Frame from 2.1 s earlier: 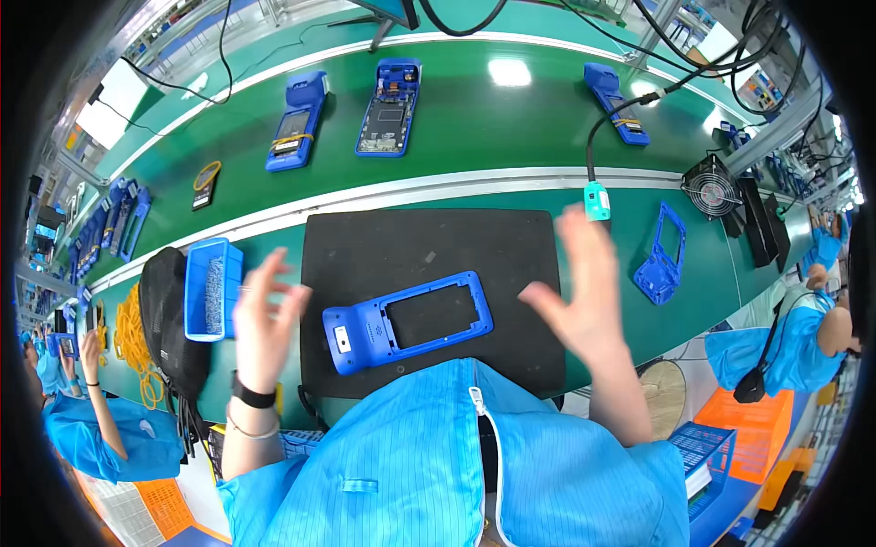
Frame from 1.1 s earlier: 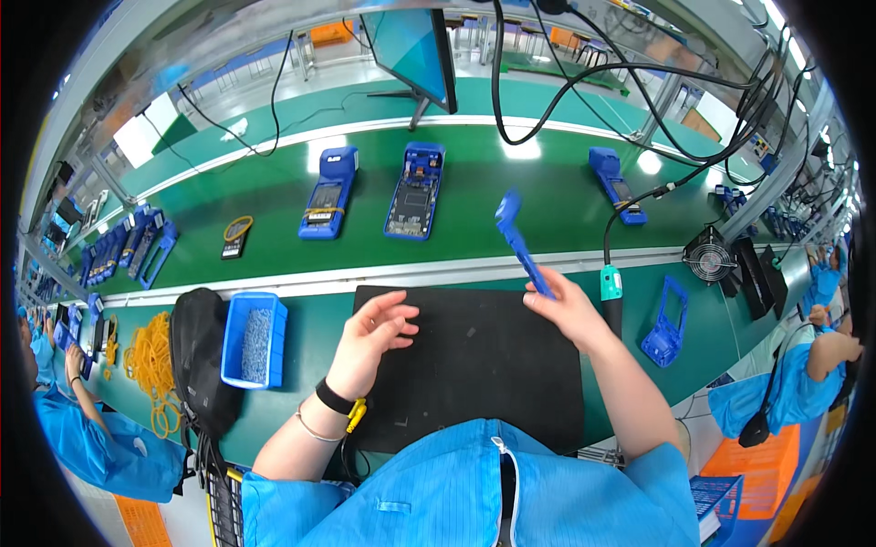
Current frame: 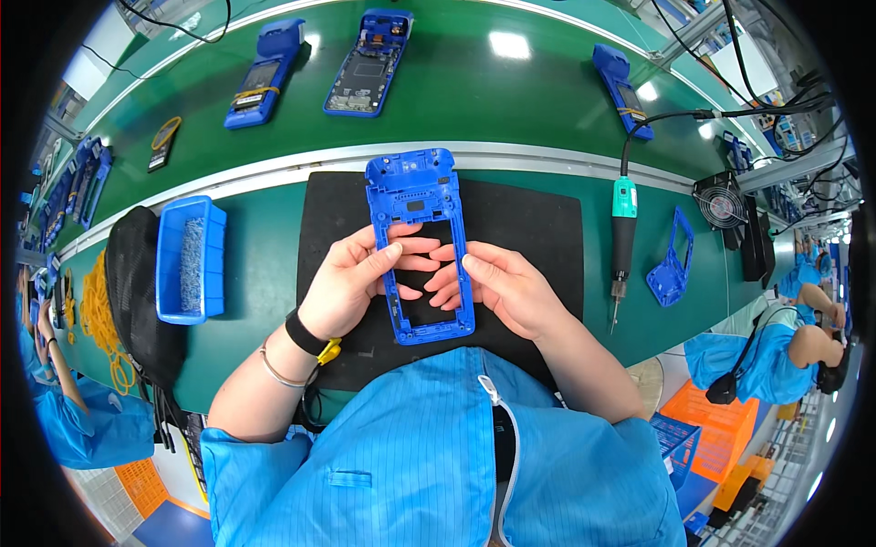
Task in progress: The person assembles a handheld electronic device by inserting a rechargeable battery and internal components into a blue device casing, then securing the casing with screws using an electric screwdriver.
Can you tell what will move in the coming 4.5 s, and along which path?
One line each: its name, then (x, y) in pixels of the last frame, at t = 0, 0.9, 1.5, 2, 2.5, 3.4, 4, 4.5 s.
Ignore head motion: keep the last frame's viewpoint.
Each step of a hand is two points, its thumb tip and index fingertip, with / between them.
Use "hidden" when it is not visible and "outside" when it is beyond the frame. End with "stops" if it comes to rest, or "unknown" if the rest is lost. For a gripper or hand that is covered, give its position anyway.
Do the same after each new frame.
blue casing frame: (419, 246) (424, 245) (420, 242) (437, 261) (502, 226) (500, 217) (412, 91) (382, 47)
left hand: (395, 243)/(420, 226) (406, 250)/(422, 226) (391, 243)/(415, 218) (402, 253)/(431, 237) (445, 288)/(440, 245) (433, 270)/(443, 250) (362, 124)/(376, 114) (394, 213)/(402, 192)
right hand: (467, 255)/(436, 257) (465, 280)/(450, 259) (479, 265)/(454, 257) (469, 274)/(436, 272) (465, 244)/(457, 244) (457, 261)/(462, 258) (476, 264)/(484, 261) (394, 238)/(399, 235)

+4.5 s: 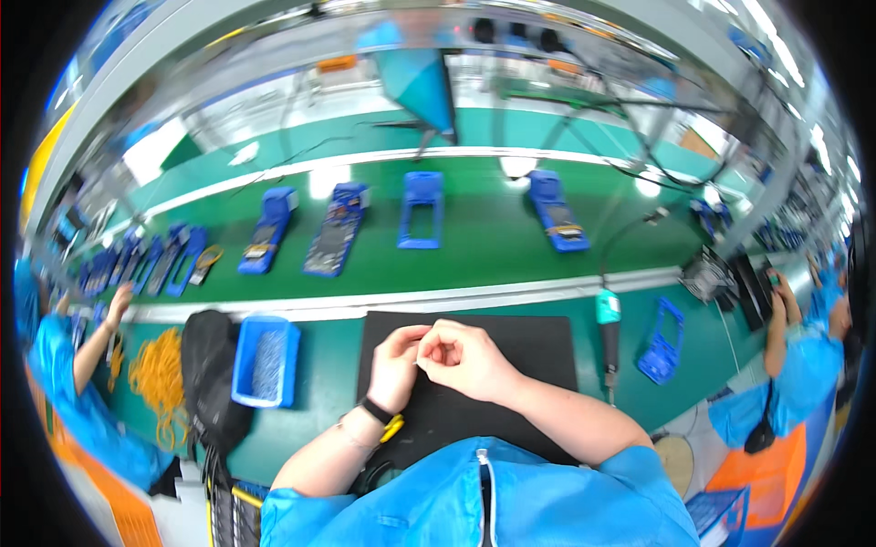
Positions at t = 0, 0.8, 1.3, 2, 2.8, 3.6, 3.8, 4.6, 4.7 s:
blue handheld device body: (557, 211) (557, 211) (539, 206) (499, 375) (522, 371) (510, 376) (514, 377) (531, 360) (524, 360)
blue casing frame: hidden hidden hidden (490, 362) (517, 359) (508, 365) (512, 366) (527, 349) (516, 348)
black rechargeable battery: (560, 217) (560, 217) (560, 217) (560, 217) (522, 402) (538, 387) stops
yellow rubber band: (565, 230) (565, 230) (565, 230) (565, 230) (544, 393) (571, 381) (577, 381) (567, 399) (565, 403)
teal and black electric screwdriver: (609, 339) (609, 339) (609, 339) (609, 339) (648, 316) (657, 340) (663, 335) (617, 331) (617, 331)
left hand: (422, 346)/(427, 330) (438, 355)/(445, 347) (438, 361)/(448, 354) (417, 338)/(420, 317) (492, 362)/(496, 304) (522, 459)/(544, 439) (526, 457)/(546, 437) (508, 355)/(489, 331) (524, 365)/(521, 346)
right hand: (421, 362)/(425, 359) (512, 236)/(542, 203) (532, 238)/(565, 216) (554, 396)/(582, 352) (641, 336)/(627, 288) (619, 357)/(622, 318) (615, 340)/(630, 308) (546, 421)/(557, 363) (543, 426)/(553, 360)

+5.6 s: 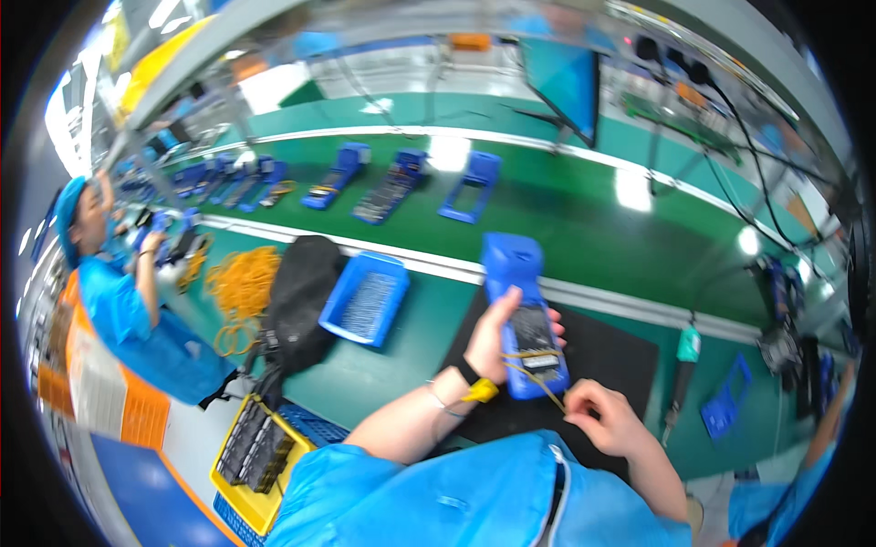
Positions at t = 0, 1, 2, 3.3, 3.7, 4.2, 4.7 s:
blue handheld device body: (524, 317) (495, 300) (515, 311) (582, 347) (583, 343) (621, 338) (700, 347)
blue casing frame: (520, 304) (491, 289) (511, 298) (561, 349) (563, 347) (592, 370) (652, 370)
black rechargeable battery: (534, 338) (499, 320) (603, 238) stops
yellow rubber band: (537, 372) (599, 218) stops
left hand: (510, 288)/(552, 314) (453, 268)/(516, 278) (480, 279)/(537, 298) (493, 308)/(518, 310) (503, 308)/(527, 311) (563, 393)/(549, 272) (633, 391)/(638, 259)
right hand: (566, 421)/(572, 410) (606, 272)/(617, 249) (603, 256)/(606, 244) (631, 358)/(629, 344) (640, 348)/(633, 339) (597, 375)/(597, 331) (633, 406)/(665, 321)

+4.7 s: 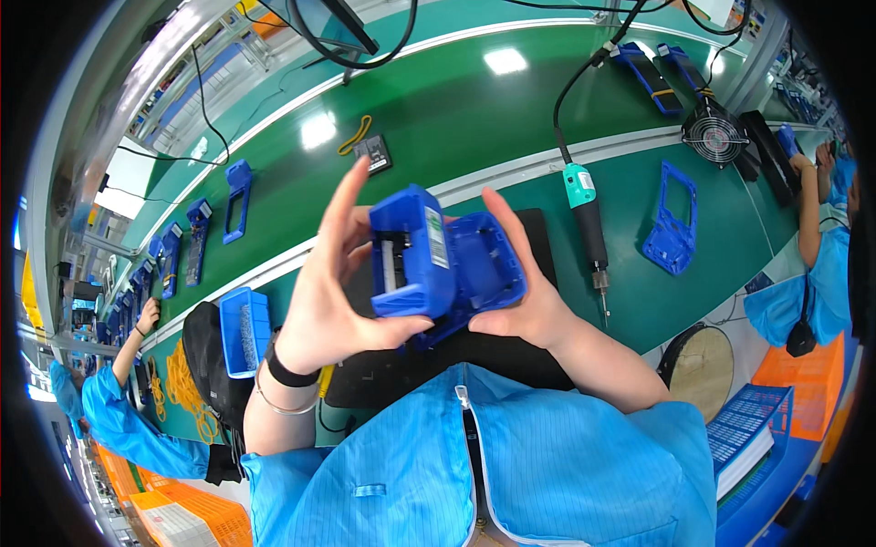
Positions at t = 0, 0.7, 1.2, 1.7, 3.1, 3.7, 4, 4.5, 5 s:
blue handheld device body: (408, 267) (273, 268) (294, 199) (291, 205) stops
blue casing frame: (476, 271) (475, 288) (476, 285) (475, 277) (490, 305) (507, 295) (512, 296) (508, 290) (499, 281)
left hand: (429, 327)/(359, 165) (243, 260)/(251, 227) (264, 194)/(265, 194) (385, 292)/(372, 246) (425, 309)/(434, 321) (424, 306)/(437, 320) (429, 303)/(441, 320) (430, 300)/(438, 322) (437, 307)/(448, 325)
right hand: (469, 328)/(484, 193) (526, 246)/(515, 237) (530, 246)/(522, 235) (534, 235)/(524, 224) (565, 226)/(509, 233) (446, 307)/(442, 302) (452, 310)/(451, 298) (448, 318)/(445, 307) (460, 322)/(452, 309)

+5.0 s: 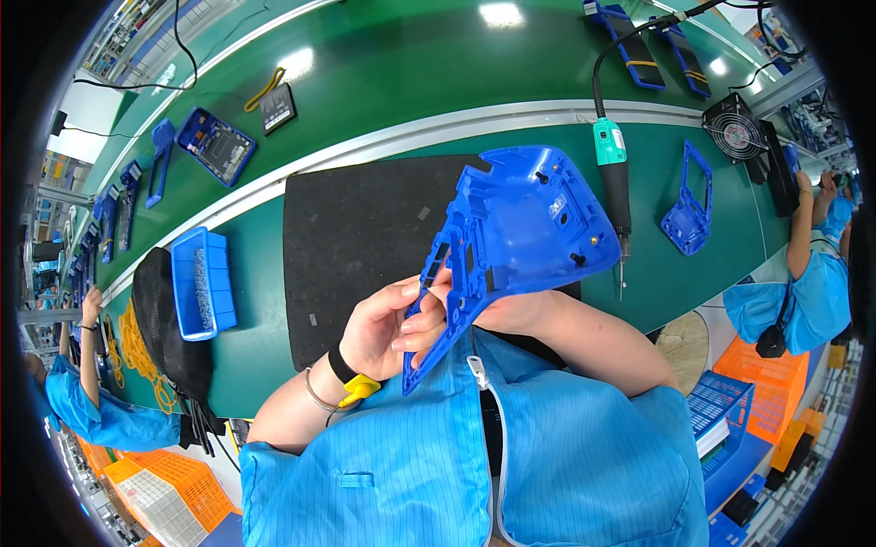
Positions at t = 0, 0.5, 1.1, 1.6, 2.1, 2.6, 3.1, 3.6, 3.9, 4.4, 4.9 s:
blue casing frame: (493, 253) (418, 187) (457, 206) (466, 199) (453, 191) (469, 160) (469, 161) (386, 129) (346, 123) (349, 66) (333, 60)
left hand: (409, 281)/(423, 307) (367, 269)/(384, 285) (369, 227)/(388, 235) (445, 281)/(448, 248) (387, 251)/(390, 232) (366, 239)/(376, 224) (382, 239)/(392, 223) (325, 212)/(328, 195) (296, 171)/(300, 153) (363, 76)/(350, 50) (445, 295)/(445, 268)
right hand: (437, 299)/(429, 283) (437, 281)/(443, 270) (459, 263)/(446, 243) (480, 229)/(466, 230) (453, 258)/(446, 239) (400, 233)/(392, 222) (402, 240)/(403, 224) (447, 254)/(449, 250) (454, 245)/(450, 239) (473, 240)/(473, 238) (475, 221)/(474, 217)

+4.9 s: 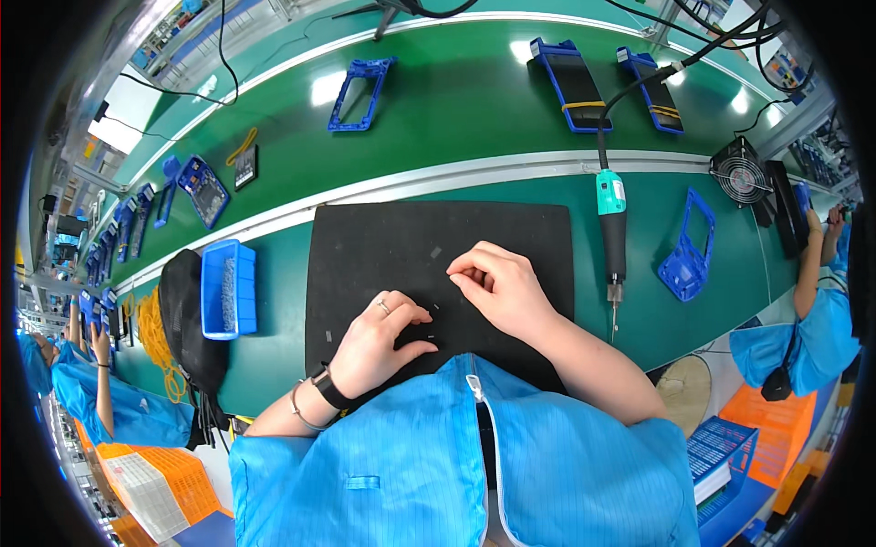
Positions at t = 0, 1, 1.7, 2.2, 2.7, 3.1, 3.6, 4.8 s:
blue handheld device with rubber band: (574, 86) (574, 86) (574, 86) (574, 86) (574, 86) (574, 86) (463, 103) (321, 281)
left hand: (425, 344)/(425, 320) (408, 346)/(407, 334) (322, 313)/(321, 305) (221, 305)/(218, 294) (381, 327)/(379, 320) (390, 332)/(390, 319) (390, 322)/(385, 321) (361, 303)/(333, 245)
right hand: (457, 277)/(457, 273) (438, 299)/(436, 294) (439, 296)/(435, 290) (432, 304)/(429, 296) (463, 220)/(464, 211) (466, 130)/(522, 82) (490, 135)/(476, 131) (533, 90)/(583, 65)

